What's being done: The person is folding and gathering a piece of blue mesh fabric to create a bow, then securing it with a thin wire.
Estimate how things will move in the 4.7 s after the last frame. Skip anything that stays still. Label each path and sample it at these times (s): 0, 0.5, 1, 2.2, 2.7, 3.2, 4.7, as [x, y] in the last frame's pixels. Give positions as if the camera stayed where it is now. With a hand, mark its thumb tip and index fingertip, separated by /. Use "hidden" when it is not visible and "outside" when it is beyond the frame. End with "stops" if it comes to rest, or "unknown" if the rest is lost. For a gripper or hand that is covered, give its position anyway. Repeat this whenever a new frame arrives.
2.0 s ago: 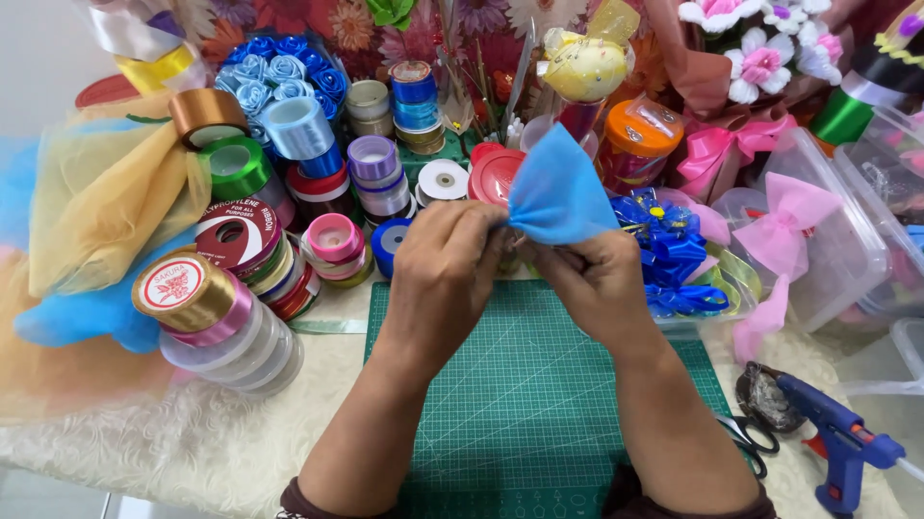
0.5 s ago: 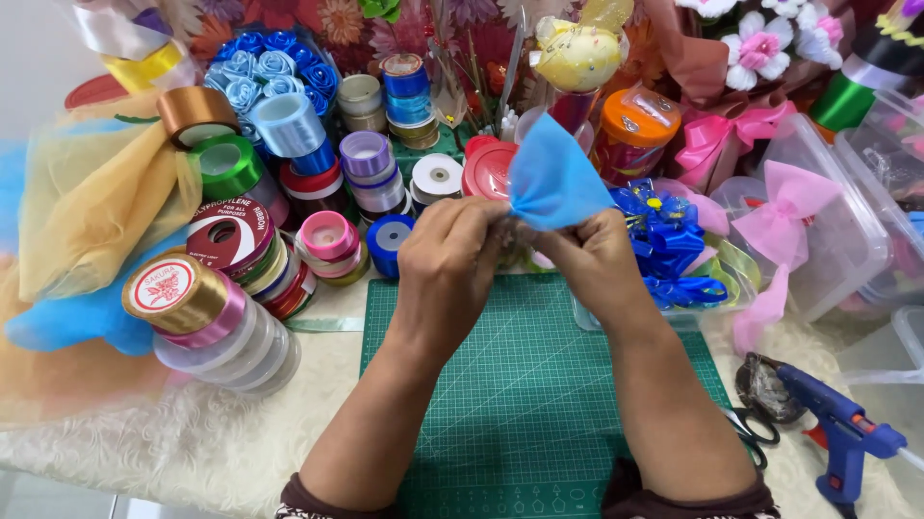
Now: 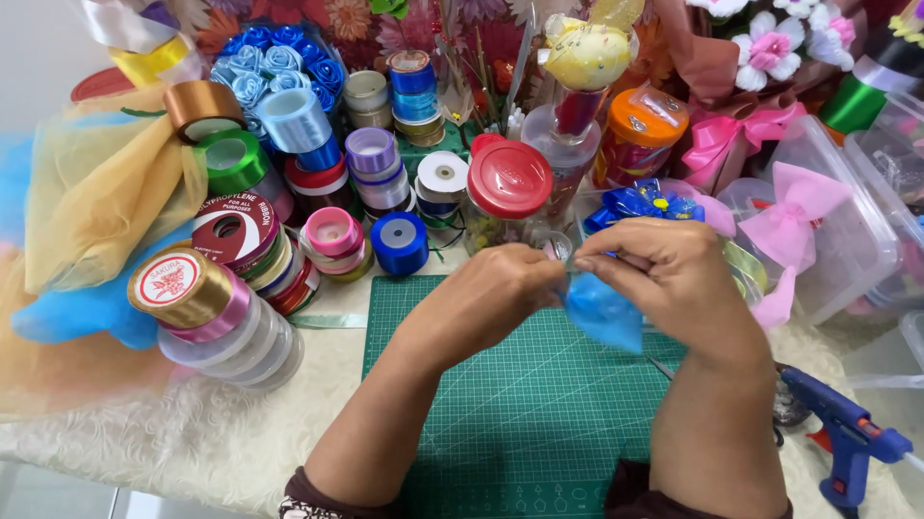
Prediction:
blue mesh fabric bow: [575, 296] [528, 207] [535, 222] [605, 323] [563, 248] [522, 211] [500, 191]
thin white wire strand: [572, 267] [551, 207] [559, 226] [598, 283] [580, 249] [562, 216] [627, 263]
left hand: [550, 290]/[557, 285] [538, 218]/[533, 206] [533, 223]/[527, 229] [583, 315]/[587, 307] [525, 255]/[533, 255] [521, 224]/[513, 219] [494, 200]/[490, 213]
right hand: [585, 258]/[572, 260] [556, 214]/[557, 214] [584, 231]/[577, 230] [611, 250]/[609, 244] [579, 269]/[568, 277] [597, 224]/[598, 224] [840, 300]/[841, 304]

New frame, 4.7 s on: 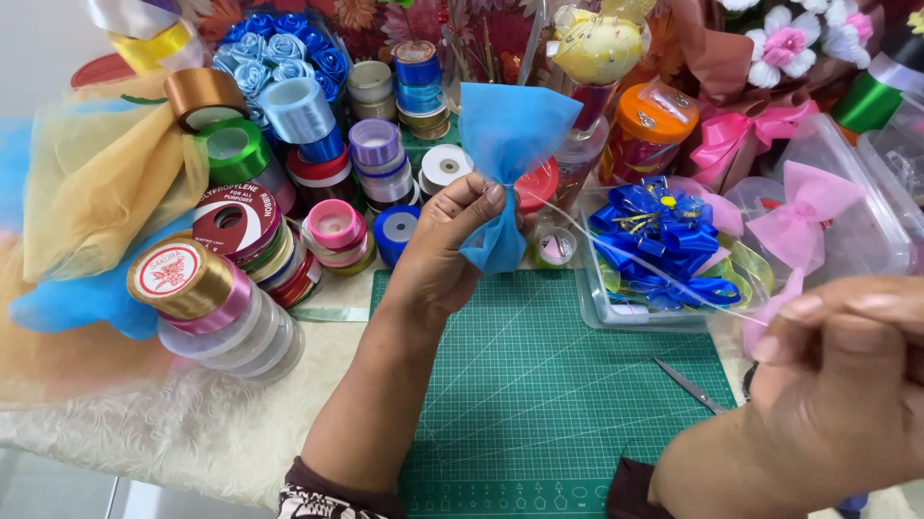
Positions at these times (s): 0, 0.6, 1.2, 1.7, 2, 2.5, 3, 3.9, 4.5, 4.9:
blue mesh fabric bow: [507, 185] [546, 219] [549, 224] [555, 231] [559, 239] [562, 231] [556, 225] [525, 195] [540, 212] [541, 214]
thin white wire strand: [635, 259] [555, 222] [558, 228] [564, 240] [567, 246] [568, 236] [561, 235] [619, 280] [544, 221] [545, 225]
left hand: [501, 193]/[497, 207] [536, 225]/[537, 227] [538, 230]/[546, 237] [542, 236]/[546, 239] [547, 245]/[547, 251] [553, 239]/[555, 244] [557, 228]/[555, 229] [522, 200]/[518, 208] [528, 216]/[530, 228] [530, 217]/[531, 228]
right hand: [855, 300]/[856, 305] [576, 231]/[574, 219] [580, 236]/[569, 226] [582, 241]/[572, 230] [581, 241]/[580, 239] [585, 233]/[594, 235] [565, 231]/[572, 222] [776, 336]/[778, 350] [564, 225]/[559, 215] [565, 226]/[559, 215]

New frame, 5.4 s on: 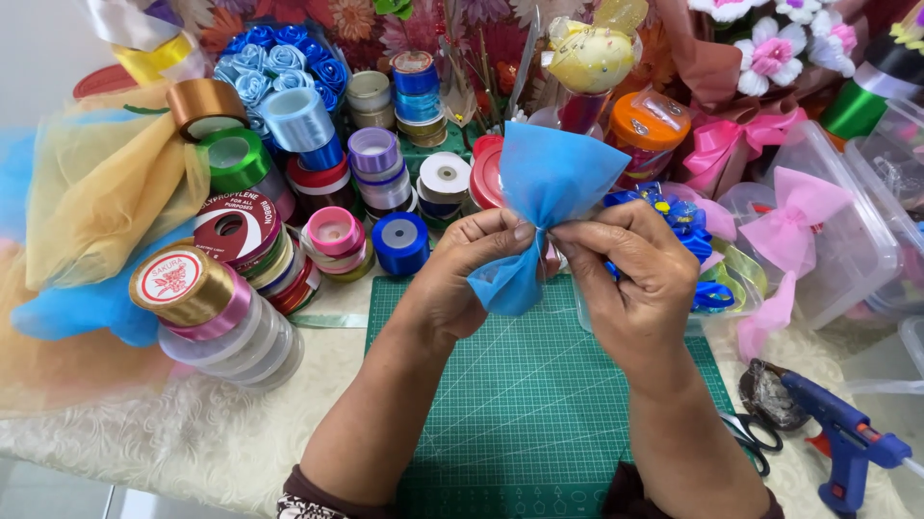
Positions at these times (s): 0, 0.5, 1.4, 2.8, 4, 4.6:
blue mesh fabric bow: [540, 228] [547, 234] [538, 215] [514, 199] [537, 226] [551, 238]
thin white wire strand: [544, 234] [552, 237] [538, 221] [607, 272] [543, 229] [557, 244]
left hand: [531, 232]/[530, 244] [537, 238]/[536, 247] [544, 216]/[543, 222] [517, 202]/[517, 210] [526, 229]/[531, 243] [540, 241]/[538, 253]
right hand: [566, 233]/[560, 227] [559, 236]/[578, 236] [548, 213]/[557, 226] [797, 346]/[792, 366] [566, 234]/[557, 226] [577, 242]/[570, 241]

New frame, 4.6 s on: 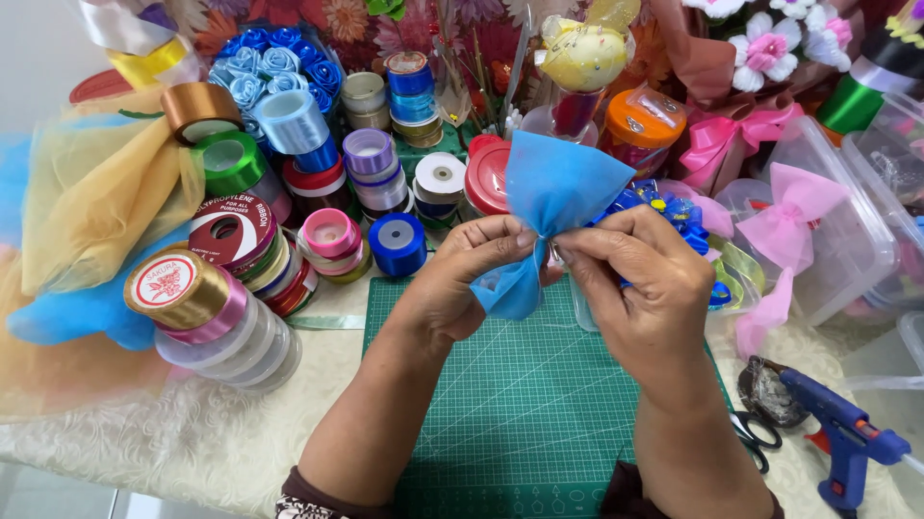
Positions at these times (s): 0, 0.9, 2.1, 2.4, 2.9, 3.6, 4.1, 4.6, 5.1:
blue mesh fabric bow: [543, 236] [548, 225] [549, 229] [541, 229] [542, 230] [555, 252] [557, 238] [556, 230] [542, 219]
thin white wire strand: [549, 242] [544, 235] [556, 233] [547, 235] [547, 235] [559, 257] [561, 245] [558, 240] [627, 273]
left hand: [532, 239]/[531, 252] [552, 238]/[550, 240] [540, 232]/[543, 243] [532, 231]/[543, 247] [533, 232]/[541, 244] [545, 256]/[550, 257] [548, 242]/[553, 250] [559, 238]/[553, 246] [543, 225]/[541, 229]
right hand: [568, 240]/[562, 239] [554, 232]/[559, 230] [580, 243]/[574, 235] [569, 239]/[561, 234] [567, 241]/[559, 235] [573, 258]/[574, 266] [567, 240]/[575, 235] [579, 233]/[576, 237] [829, 343]/[812, 349]

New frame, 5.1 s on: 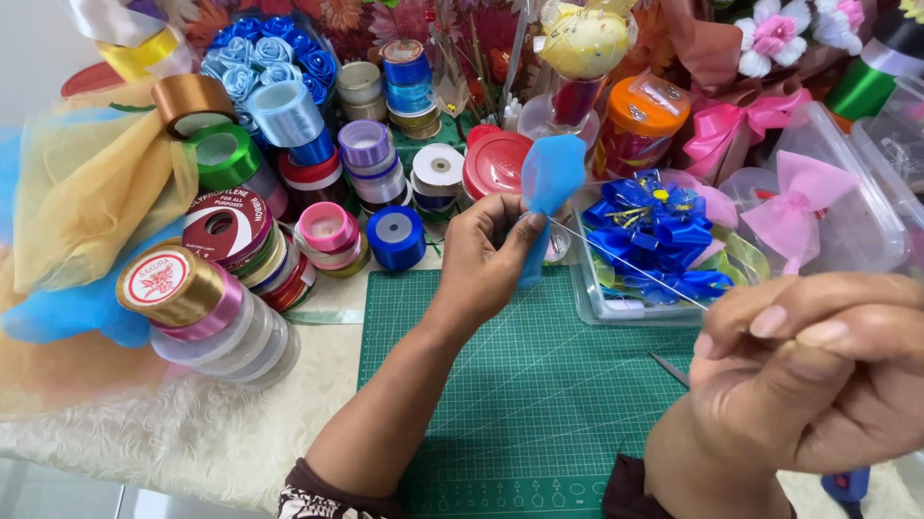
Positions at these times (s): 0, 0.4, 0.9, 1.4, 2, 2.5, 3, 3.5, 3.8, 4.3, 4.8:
blue mesh fabric bow: [543, 209] [534, 206] [497, 193] [519, 266] [508, 259] [505, 253] [522, 286] [541, 306] [545, 305] [548, 308] [551, 317]
thin white wire strand: [630, 264] [651, 285] [649, 255] [596, 402] hidden hidden hidden hidden hidden hidden hidden
black-handled scissors: [673, 372] [673, 372] [673, 372] [673, 372] [700, 414] [675, 440] [631, 431] [599, 396] [601, 394] [602, 390] [610, 391]
left hand: [543, 216]/[542, 220] [535, 212]/[533, 216] [498, 199]/[493, 210] [514, 273]/[510, 268] [509, 263]/[504, 269] [506, 258]/[508, 259] [515, 290]/[539, 276] [531, 307]/[565, 292] [534, 309]/[567, 291] [536, 312]/[568, 293] [542, 319]/[575, 301]
right hand: [841, 336]/[822, 343] [897, 369]/[833, 405] [909, 249]/[859, 274] [634, 412]/[630, 402] [729, 459]/[726, 443] [709, 488]/[722, 469] [639, 489]/[663, 444] [606, 445]/[634, 413] [605, 446]/[634, 415] [607, 449]/[631, 413] [616, 450]/[634, 424]

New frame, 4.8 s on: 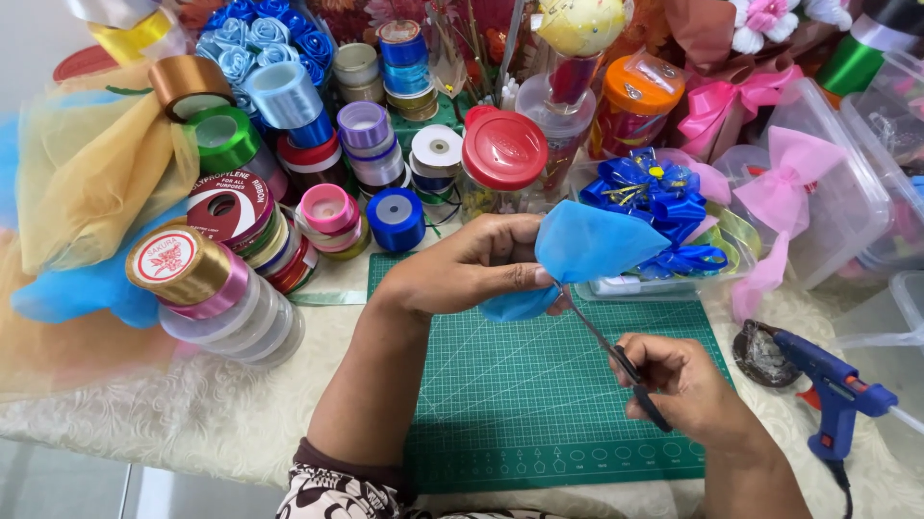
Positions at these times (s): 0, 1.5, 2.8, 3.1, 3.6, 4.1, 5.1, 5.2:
blue mesh fabric bow: [556, 280] [589, 179] [591, 218] [594, 224] [602, 242] [556, 196] [546, 191] [548, 188]
black-handled scissors: [612, 353] [627, 341] stops
left hand: [548, 281]/[579, 265] [473, 177]/[554, 191] [582, 219]/[548, 152] [599, 238]/[567, 160] [627, 280]/[604, 179] [566, 196]/[528, 156] [559, 191]/[539, 177] [557, 180]/[541, 167]
right hand: [617, 412]/[633, 388] [619, 174]/[639, 167] [614, 177]/[611, 181] [601, 184]/[599, 179] [607, 185]/[609, 193] [610, 222]/[604, 168] [596, 199]/[627, 142] [614, 180]/[640, 139]

